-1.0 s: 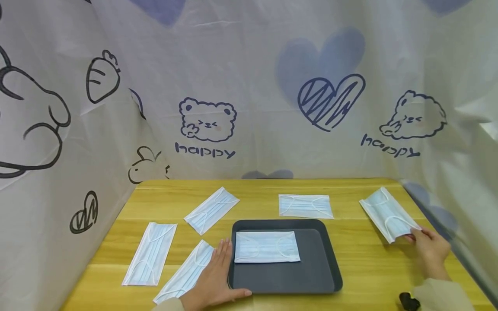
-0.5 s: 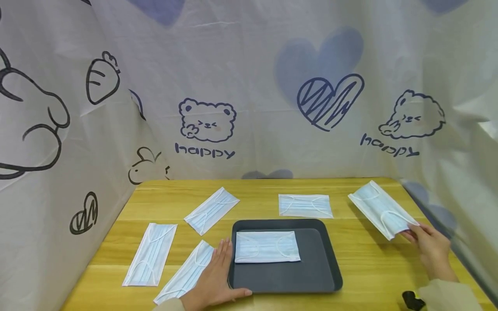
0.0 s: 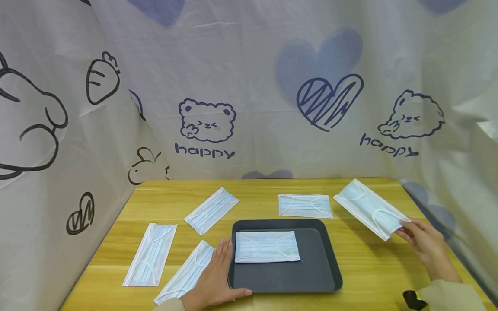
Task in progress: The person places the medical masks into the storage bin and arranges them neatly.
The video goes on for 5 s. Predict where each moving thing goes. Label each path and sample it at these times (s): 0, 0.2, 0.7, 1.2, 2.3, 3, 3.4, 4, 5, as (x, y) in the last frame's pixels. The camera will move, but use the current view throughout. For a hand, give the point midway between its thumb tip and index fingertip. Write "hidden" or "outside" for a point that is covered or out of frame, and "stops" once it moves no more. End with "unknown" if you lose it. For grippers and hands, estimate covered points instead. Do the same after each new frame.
light blue medical mask: (371, 209) (367, 209) (349, 211) (327, 218) (284, 239) (267, 241) (266, 241) (266, 245) (267, 247)
right hand: (391, 218) (388, 216) (373, 214) (352, 215) (306, 225) (289, 224) (286, 223) (286, 229) (303, 217)

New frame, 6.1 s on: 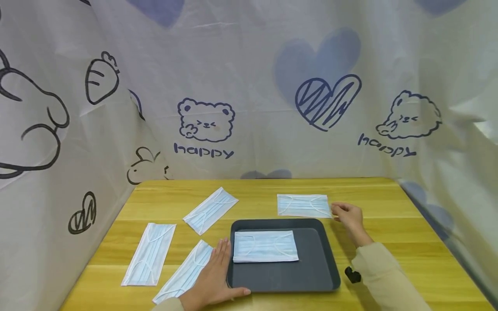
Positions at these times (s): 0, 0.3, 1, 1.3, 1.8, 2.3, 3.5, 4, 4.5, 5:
right hand: (327, 202) (327, 203) (326, 206) (323, 207) (320, 209) (322, 212) (332, 216) (332, 217) (324, 210) (324, 209)

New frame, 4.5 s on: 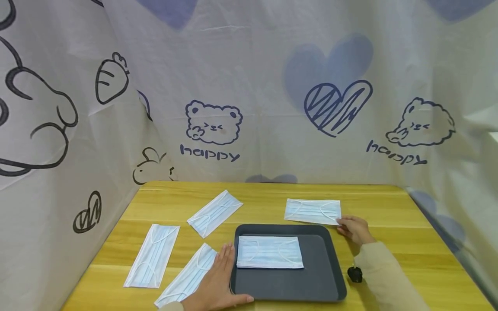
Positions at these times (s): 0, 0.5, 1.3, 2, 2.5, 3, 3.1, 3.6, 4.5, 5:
light blue medical mask: (313, 212) (312, 211) (320, 207) (328, 206) (327, 205) (327, 206) (326, 206) (321, 211) (302, 232) (286, 238)
right hand: (330, 217) (331, 216) (338, 211) (346, 207) (348, 206) (349, 206) (349, 207) (346, 211) (329, 229) (311, 233)

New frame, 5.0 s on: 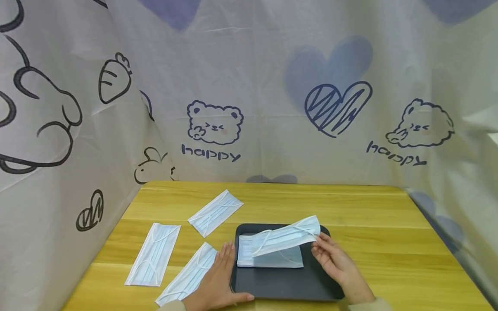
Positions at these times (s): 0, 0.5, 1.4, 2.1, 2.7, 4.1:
light blue medical mask: (286, 237) (272, 239) (267, 243) (269, 250) stops
right hand: (312, 232) (298, 232) (289, 238) (295, 250) (299, 253) (321, 239)

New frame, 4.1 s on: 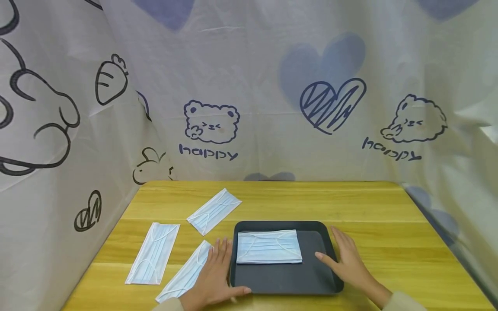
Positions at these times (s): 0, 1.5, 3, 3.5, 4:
left hand: (239, 257) (187, 252) (166, 285) unknown
right hand: (318, 234) (322, 259) stops

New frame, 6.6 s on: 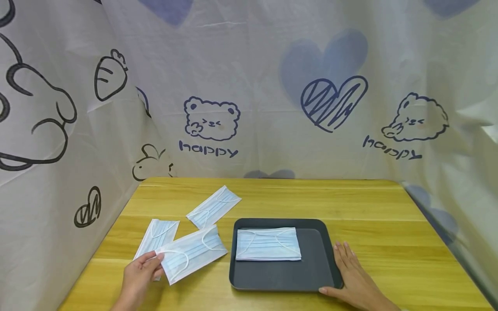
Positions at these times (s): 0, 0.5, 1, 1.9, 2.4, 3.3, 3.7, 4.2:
light blue medical mask: (192, 253) (195, 248) (197, 242) (219, 238) (234, 240) (261, 241) (268, 240) (269, 241)
left hand: (165, 249) (167, 241) (167, 235) (191, 230) (207, 230) (233, 229) (241, 226) (241, 225)

